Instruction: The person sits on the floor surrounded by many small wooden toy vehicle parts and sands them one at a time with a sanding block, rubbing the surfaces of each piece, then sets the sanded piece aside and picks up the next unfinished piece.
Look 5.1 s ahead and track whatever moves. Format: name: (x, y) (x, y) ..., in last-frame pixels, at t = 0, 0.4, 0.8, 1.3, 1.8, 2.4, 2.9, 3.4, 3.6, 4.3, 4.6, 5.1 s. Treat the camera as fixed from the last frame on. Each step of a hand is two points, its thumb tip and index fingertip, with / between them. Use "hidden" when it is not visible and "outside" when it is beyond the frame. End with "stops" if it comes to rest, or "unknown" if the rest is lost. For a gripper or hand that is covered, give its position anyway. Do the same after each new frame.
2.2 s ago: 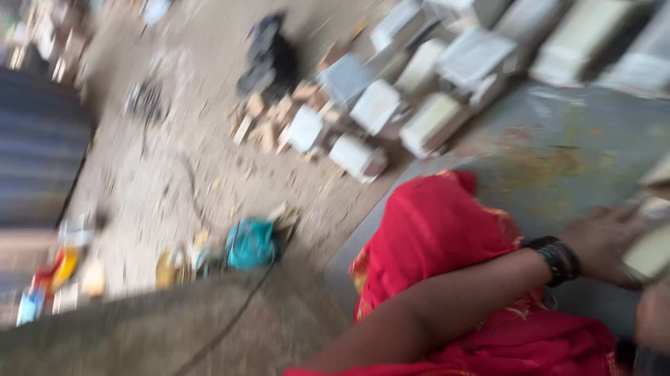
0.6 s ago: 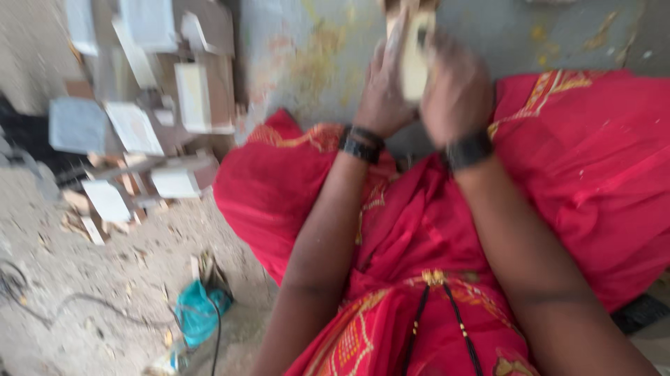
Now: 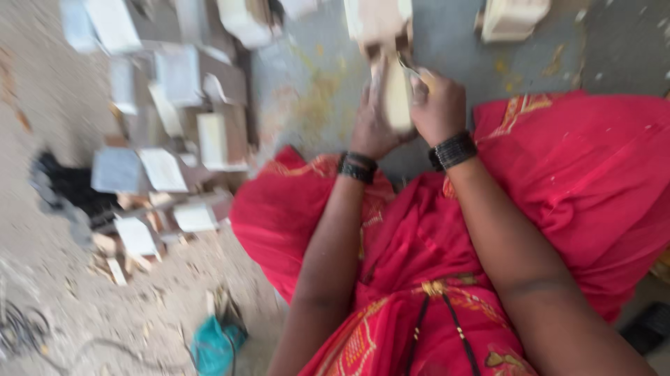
unpainted wooden toy jeep: (389, 61) (374, 41) (372, 34) (374, 27) (387, 30) (394, 29) (395, 23) (400, 29) (405, 29) (438, 28) (440, 24) (436, 28)
small dark sandpaper piece: (410, 69) (397, 80) (396, 73) (380, 93) (395, 74) (402, 96) (402, 72) (404, 97) (408, 75) (434, 86) stops
black mobile phone: (648, 327) (648, 327) (648, 327) (648, 327) (648, 327) (648, 327) (648, 327) (648, 327) (648, 327) (648, 327) (660, 335) outside
left hand: (421, 131)/(379, 64) (370, 64)/(360, 43) (360, 55)/(352, 37) (358, 53)/(360, 35) (373, 60)/(368, 42) (374, 60)/(373, 44) (381, 54)/(379, 40) (379, 49)/(397, 34) (390, 58)/(393, 47) (426, 62)/(414, 51) (428, 58)/(418, 50) (423, 60)/(412, 53)
right hand: (416, 97)/(415, 85) (404, 90)/(402, 74) (398, 99)/(396, 82) (394, 97)/(383, 72) (409, 96)/(398, 75) (404, 102)/(401, 81) (397, 106)/(397, 86) (398, 106)/(398, 86) (406, 95)/(401, 68) outside outside outside

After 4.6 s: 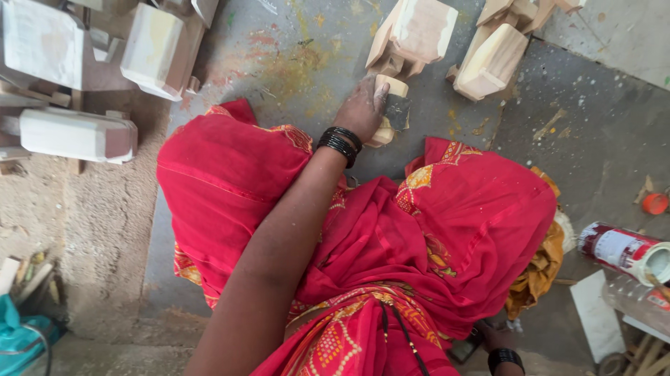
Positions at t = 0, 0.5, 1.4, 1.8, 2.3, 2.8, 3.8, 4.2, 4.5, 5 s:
unpainted wooden toy jeep: (400, 65) (397, 66) (383, 81) (383, 81) (383, 80) (396, 62) (403, 59) (405, 62) (400, 59) (395, 56)
small dark sandpaper piece: (396, 111) (396, 111) (396, 111) (396, 111) (396, 111) (393, 110) (388, 109) (392, 101) (386, 109) (380, 89)
black mobile phone: (474, 337) (546, 299) (569, 233) (566, 234) (567, 231) (488, 328) hidden hidden hidden hidden
left hand: (383, 87)/(373, 76) (380, 87)/(369, 76) (371, 88)/(363, 74) (372, 88)/(362, 74) (371, 88)/(361, 74) (381, 86)/(367, 71) (373, 64)/(377, 78) (373, 72)/(379, 74) (374, 67)/(381, 64) (368, 50)/(378, 50)
right hand: (472, 314)/(488, 320) (565, 297)/(565, 291) (530, 253)/(533, 237) (530, 253)/(526, 238) (531, 253)/(530, 238) (476, 313)/(476, 303) (373, 135)/(392, 98) (381, 132)/(392, 97) (377, 133)/(389, 98) (371, 132)/(384, 93)

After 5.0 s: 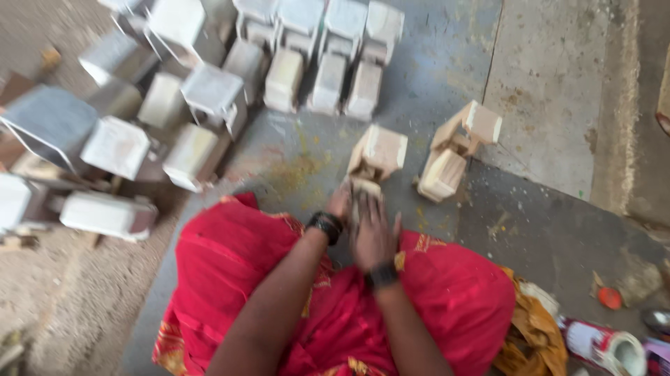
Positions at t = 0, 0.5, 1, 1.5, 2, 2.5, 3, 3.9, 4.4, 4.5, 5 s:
unpainted wooden toy jeep: (372, 172) (368, 167) (361, 166) (350, 166) (349, 166) (344, 170) (349, 167) (346, 156) (343, 166) stops
small dark sandpaper piece: (360, 196) (356, 202) (351, 207) (377, 206) (350, 203) (360, 183) (346, 185) (329, 175) (320, 179) (353, 177) (348, 177)
left hand: (351, 168)/(359, 167) (355, 171)/(360, 173) (360, 174)/(359, 175) (343, 171)/(342, 165) (334, 170)/(339, 171) (339, 172)/(330, 172) (336, 170)/(347, 175) (313, 165)/(326, 151) (301, 170)/(319, 161) stops
right hand: (353, 230)/(363, 200) (351, 225)/(361, 201) (340, 226)/(352, 202) (390, 220)/(391, 202) (357, 216)/(354, 194) (367, 193)/(366, 188) (353, 208)/(354, 196) (344, 188)/(347, 185) (342, 192)/(346, 186) (344, 191)/(347, 186) (340, 196)/(345, 188)

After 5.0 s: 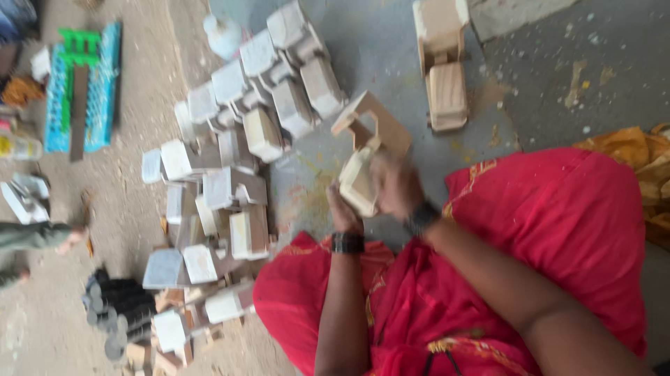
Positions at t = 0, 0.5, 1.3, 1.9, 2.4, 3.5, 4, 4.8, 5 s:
unpainted wooden toy jeep: (367, 151) (370, 150) (389, 140) (385, 146) (382, 143) (395, 130) (399, 126) stops
small dark sandpaper piece: (374, 157) (381, 166) (398, 147) (394, 148) (396, 156) (414, 167) (427, 150) (417, 165) (419, 162)
left hand: (330, 185)/(347, 165) (332, 183)/(348, 163) (359, 166)/(371, 148) (355, 167)/(367, 149) (350, 166)/(364, 145) (368, 143)/(379, 128) (367, 140)/(385, 129) stops
right hand: (369, 182)/(368, 174) (373, 183)/(372, 173) (395, 165)/(393, 154) (398, 173)/(390, 157) (400, 177)/(398, 168) (425, 163)/(410, 159) (434, 157)/(418, 158) (438, 160)/(421, 160) (441, 154)/(428, 153)

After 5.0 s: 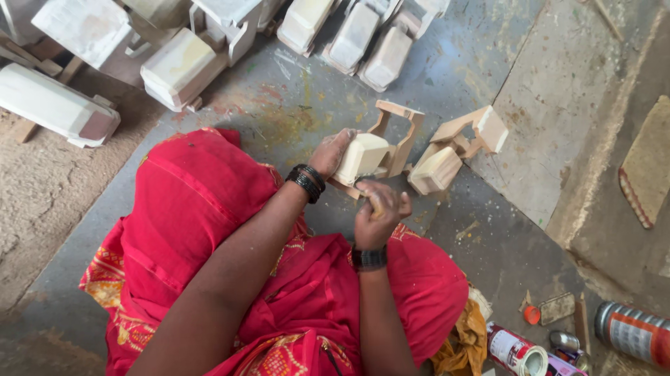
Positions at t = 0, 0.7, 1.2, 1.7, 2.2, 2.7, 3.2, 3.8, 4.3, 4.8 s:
unpainted wooden toy jeep: (377, 147) (362, 152) (358, 150) (345, 141) (333, 134) (336, 136) (339, 138) (358, 127) (354, 139) (357, 142)
small dark sandpaper piece: (363, 184) (339, 171) (334, 163) (350, 167) (344, 153) (349, 152) (345, 162) (368, 183) (329, 175) (350, 153)
left hand: (351, 132)/(362, 137) (323, 135)/(343, 137) (315, 133)/(338, 135) (298, 118)/(320, 125) (281, 113)/(301, 119) (286, 114)/(306, 121) (291, 116)/(313, 122) (335, 158)/(345, 126) (318, 178)/(328, 128) (307, 173)/(313, 154)
right hand: (380, 194)/(377, 186) (349, 182)/(356, 170) (345, 176)/(350, 166) (341, 184)/(338, 170) (321, 170)/(329, 156) (324, 171)/(333, 156) (335, 182)/(333, 165) (365, 181)/(367, 177) (341, 184)/(336, 169) (340, 179)/(339, 161)

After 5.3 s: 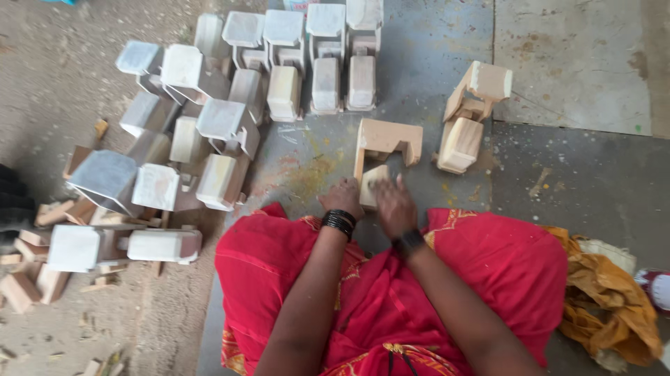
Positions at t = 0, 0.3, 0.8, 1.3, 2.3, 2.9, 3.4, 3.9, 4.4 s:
unpainted wooden toy jeep: (381, 159) (383, 165) (369, 166) (374, 169) (388, 165) (398, 163) (401, 165) (403, 165) (397, 170)
small dark sandpaper piece: (389, 171) (398, 179) (386, 160) (388, 153) (391, 172) (399, 170) (400, 169) (396, 163) (388, 152)
left hand: (357, 208)/(351, 186) (376, 211)/(356, 159) (345, 141)/(348, 140) (356, 147)/(358, 148) (365, 148)/(366, 147) (374, 146)/(373, 143) (377, 145)/(377, 143) stops
right hand: (381, 192)/(373, 176) (400, 179)/(397, 164) (399, 177)/(385, 160) (391, 176)/(386, 156) (385, 183)/(375, 162) (400, 184)/(386, 161) (404, 190)/(386, 165) (415, 170)/(396, 145) (400, 181)/(379, 159)

